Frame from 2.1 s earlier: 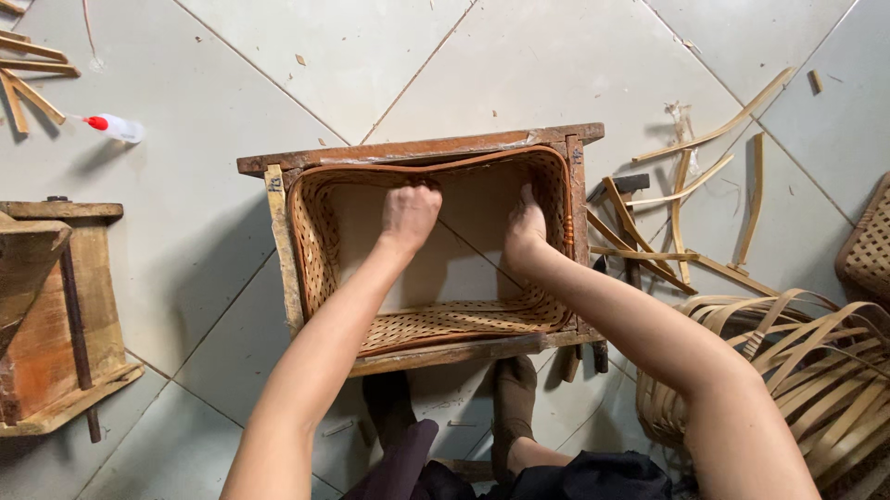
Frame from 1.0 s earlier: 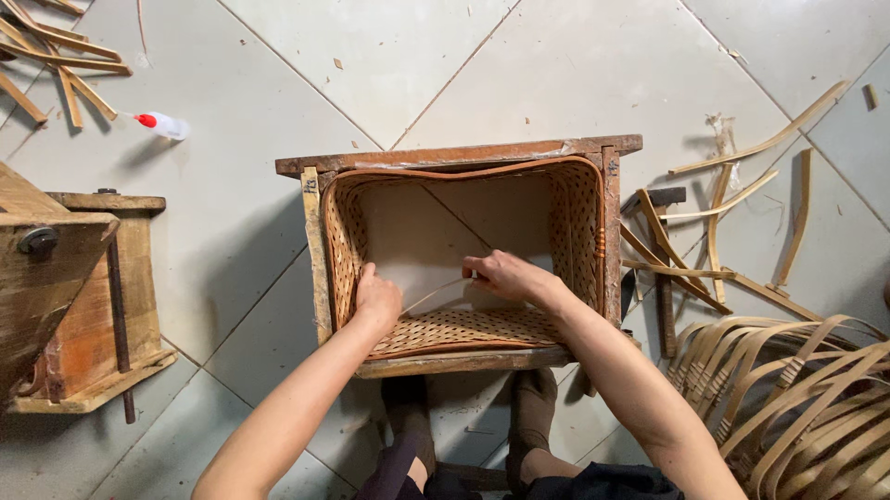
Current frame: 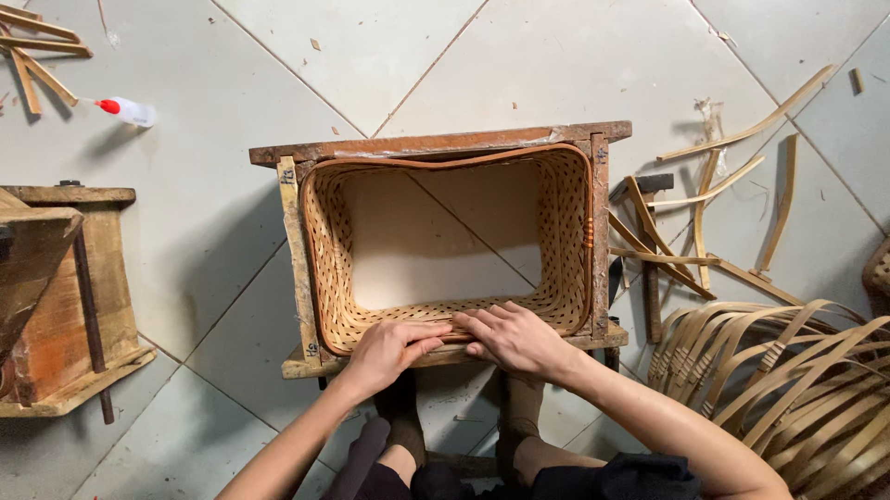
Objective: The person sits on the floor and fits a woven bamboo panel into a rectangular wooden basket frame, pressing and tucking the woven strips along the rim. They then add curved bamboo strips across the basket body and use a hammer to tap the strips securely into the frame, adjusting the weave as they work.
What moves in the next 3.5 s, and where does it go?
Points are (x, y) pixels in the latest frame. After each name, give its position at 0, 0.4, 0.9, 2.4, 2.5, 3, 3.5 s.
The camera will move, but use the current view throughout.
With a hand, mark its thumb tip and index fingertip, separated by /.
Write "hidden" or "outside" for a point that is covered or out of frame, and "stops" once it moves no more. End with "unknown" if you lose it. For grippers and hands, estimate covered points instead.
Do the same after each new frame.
rounded rectangular bamboo hoop: hidden hidden hidden (841, 446) (835, 446) (814, 385) (541, 215)
left hand: (440, 344)/(447, 327) (451, 318)/(458, 299) (426, 172)/(427, 158) (452, 382)/(469, 376) (448, 385)/(464, 377) (507, 371)/(523, 322) (362, 296)/(357, 276)
right hand: (466, 351)/(461, 314) (465, 356)/(481, 336) (448, 168)/(439, 109) (697, 455)/(717, 450) (685, 457)/(704, 454) (602, 395)/(606, 390) (485, 332)/(440, 302)

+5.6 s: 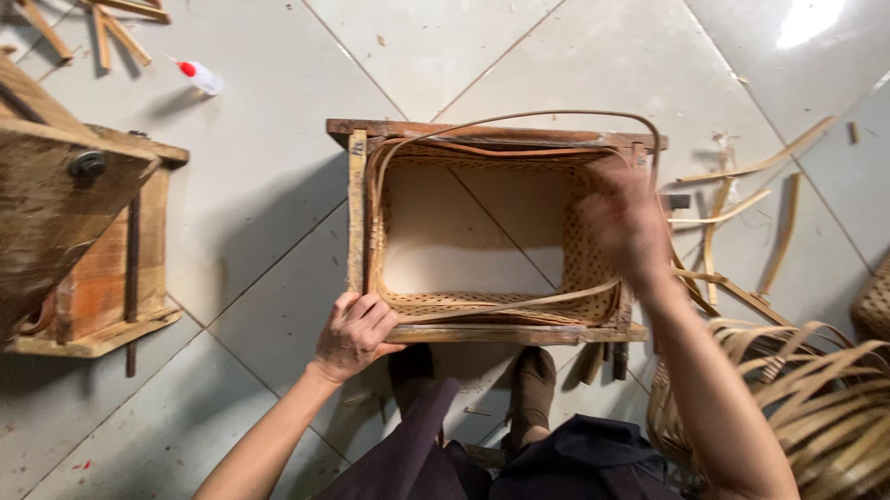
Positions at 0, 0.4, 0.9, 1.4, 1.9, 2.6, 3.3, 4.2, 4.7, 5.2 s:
rectangular wooden frame with woven basket body: (494, 233) (494, 233) (494, 233) (494, 233) (494, 233) (494, 233) (472, 257) (476, 266) (483, 265) (483, 265)
rounded rectangular bamboo hoop: (512, 215) (483, 195) (478, 218) (481, 219) (475, 224) (486, 218) (485, 222) (486, 258) (488, 269) (494, 271)
left hand: (399, 348)/(393, 315) (391, 352)/(381, 321) (387, 355)/(374, 324) (384, 355)/(374, 322) (386, 350)/(372, 318) (397, 340)/(386, 309) (417, 343)/(405, 318) (422, 369)/(401, 345) (370, 223)/(345, 217) (375, 223)/(345, 220)
right hand: (583, 206)/(585, 189) (620, 151)/(627, 155) (617, 202)/(628, 200) (580, 344)/(577, 299) (588, 343)/(576, 317) (590, 338)/(585, 313) (526, 332)/(521, 306) (478, 159)/(469, 145) (484, 228)/(481, 219) (482, 218)/(479, 211)

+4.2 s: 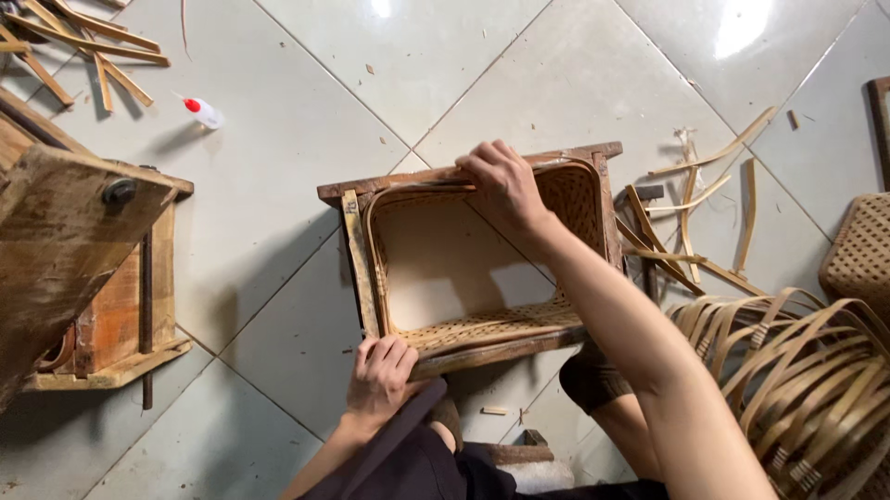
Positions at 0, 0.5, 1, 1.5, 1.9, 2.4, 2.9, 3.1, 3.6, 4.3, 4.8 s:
rounded rectangular bamboo hoop: (484, 261) (488, 271) (493, 273) (478, 271) (485, 268) (474, 267) (463, 269) (465, 263) (472, 262) (482, 272) (484, 278)
left hand: (433, 377)/(410, 355) (369, 239)/(344, 237) (373, 239)/(344, 239) (475, 215)/(498, 186) (490, 207)/(493, 204) (496, 213)/(492, 216) (485, 230)/(479, 235) (479, 210)/(480, 215) (487, 214)/(486, 210) (499, 217)/(484, 159) (511, 216)/(479, 169)
right hand: (468, 169)/(457, 157) (480, 233)/(476, 225) (476, 224)/(473, 218) (523, 220)/(520, 204) (605, 256)/(622, 241) (605, 250)/(612, 237) (600, 244)/(599, 233) (599, 247)/(602, 235) (678, 280)/(684, 263) (506, 357)/(506, 338) (456, 365)/(462, 352)

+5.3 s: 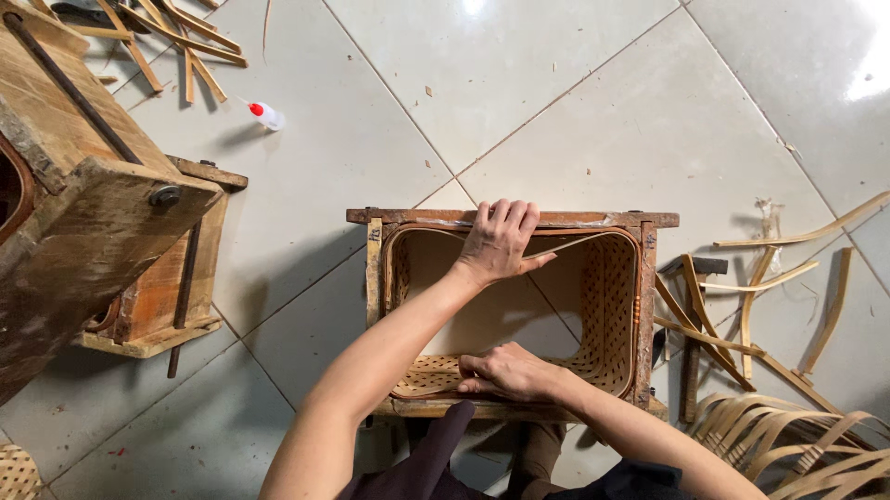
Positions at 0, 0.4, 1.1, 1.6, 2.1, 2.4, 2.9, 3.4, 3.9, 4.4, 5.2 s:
rectangular wooden frame with woven basket body: (510, 311) (501, 312) (495, 311) (466, 310) (490, 308) (510, 307) (519, 311) (504, 308) stops
rounded rectangular bamboo hoop: (510, 314) (504, 314) (499, 314) (473, 310) (493, 309) (510, 310) stops
left hand: (552, 255)/(528, 207) (549, 251)/(523, 212) (546, 242)/(520, 210) (489, 395)/(499, 379) (506, 409)/(508, 376) (502, 415)/(516, 376) (397, 383)/(391, 379) (384, 376)/(380, 375) (489, 433)/(498, 380) (496, 407)/(514, 383) (503, 414)/(517, 388)
right hand: (460, 389)/(472, 375) (453, 389)/(464, 373) (451, 388)/(459, 373) (591, 403)/(606, 394) (582, 383)/(587, 380) (384, 311)/(403, 306) (460, 379)/(461, 373) (454, 395)/(445, 380) (391, 319)/(399, 311) (378, 315)/(395, 310) (379, 315)/(397, 310)

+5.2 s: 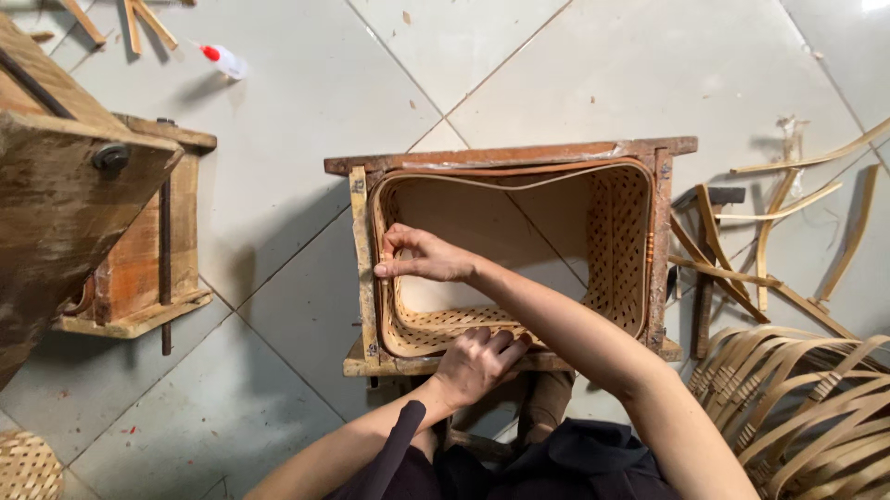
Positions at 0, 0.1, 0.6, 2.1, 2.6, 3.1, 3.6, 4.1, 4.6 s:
rectangular wooden frame with woven basket body: (510, 258) (507, 257) (466, 215) (487, 253) (472, 288) stops
rounded rectangular bamboo hoop: (513, 260) (510, 257) (473, 220) (477, 289) stops
narrow bamboo strip: (723, 272) (723, 272) (723, 272) (744, 270) (625, 294) (450, 329) (552, 258) (580, 245) (557, 229)
left hand: (512, 364)/(525, 338) (512, 367)/(522, 337) (431, 329)/(444, 283) (535, 322)/(530, 306) (479, 178)/(483, 172) (392, 172)/(418, 182) (529, 214)/(535, 193) (608, 292)/(607, 286) (599, 291)/(599, 283)
right hand: (377, 275)/(396, 270) (372, 277)/(390, 267) (554, 263)/(552, 254) (793, 291)/(802, 273) (766, 166)/(759, 158) (386, 151)/(397, 180) (496, 59)/(516, 88) (537, 126)/(550, 127) (501, 140)/(521, 133)

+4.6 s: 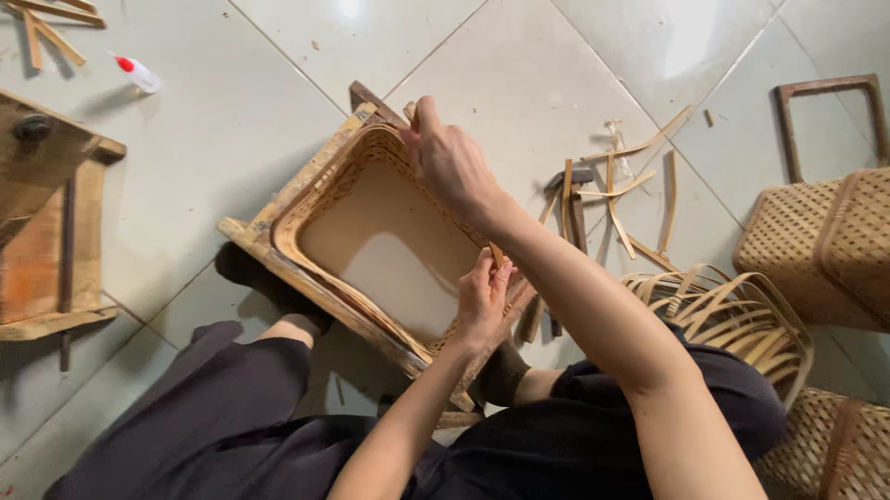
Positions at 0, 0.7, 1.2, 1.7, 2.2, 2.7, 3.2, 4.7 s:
narrow bamboo strip: (459, 187) (439, 224) (435, 215) (396, 230) (374, 232) (369, 243) (417, 206) (417, 206)
long curved bamboo strip: (642, 144) (642, 144) (642, 144) (642, 144) (642, 144) (643, 144) (456, 201) (411, 250)
left hand: (506, 262)/(506, 258) (487, 261)/(489, 252) (481, 248)/(471, 253) (460, 341)/(455, 332) (423, 357)/(418, 344) (419, 365)/(416, 353) (484, 293)/(477, 262) (467, 276)/(464, 275)
right hand: (407, 134)/(422, 127) (372, 160)/(379, 158) (428, 179)/(417, 142) (532, 219)/(537, 220) (583, 189)/(586, 179) (565, 144)/(563, 140) (390, 128)/(376, 115) (367, 205)/(357, 191)

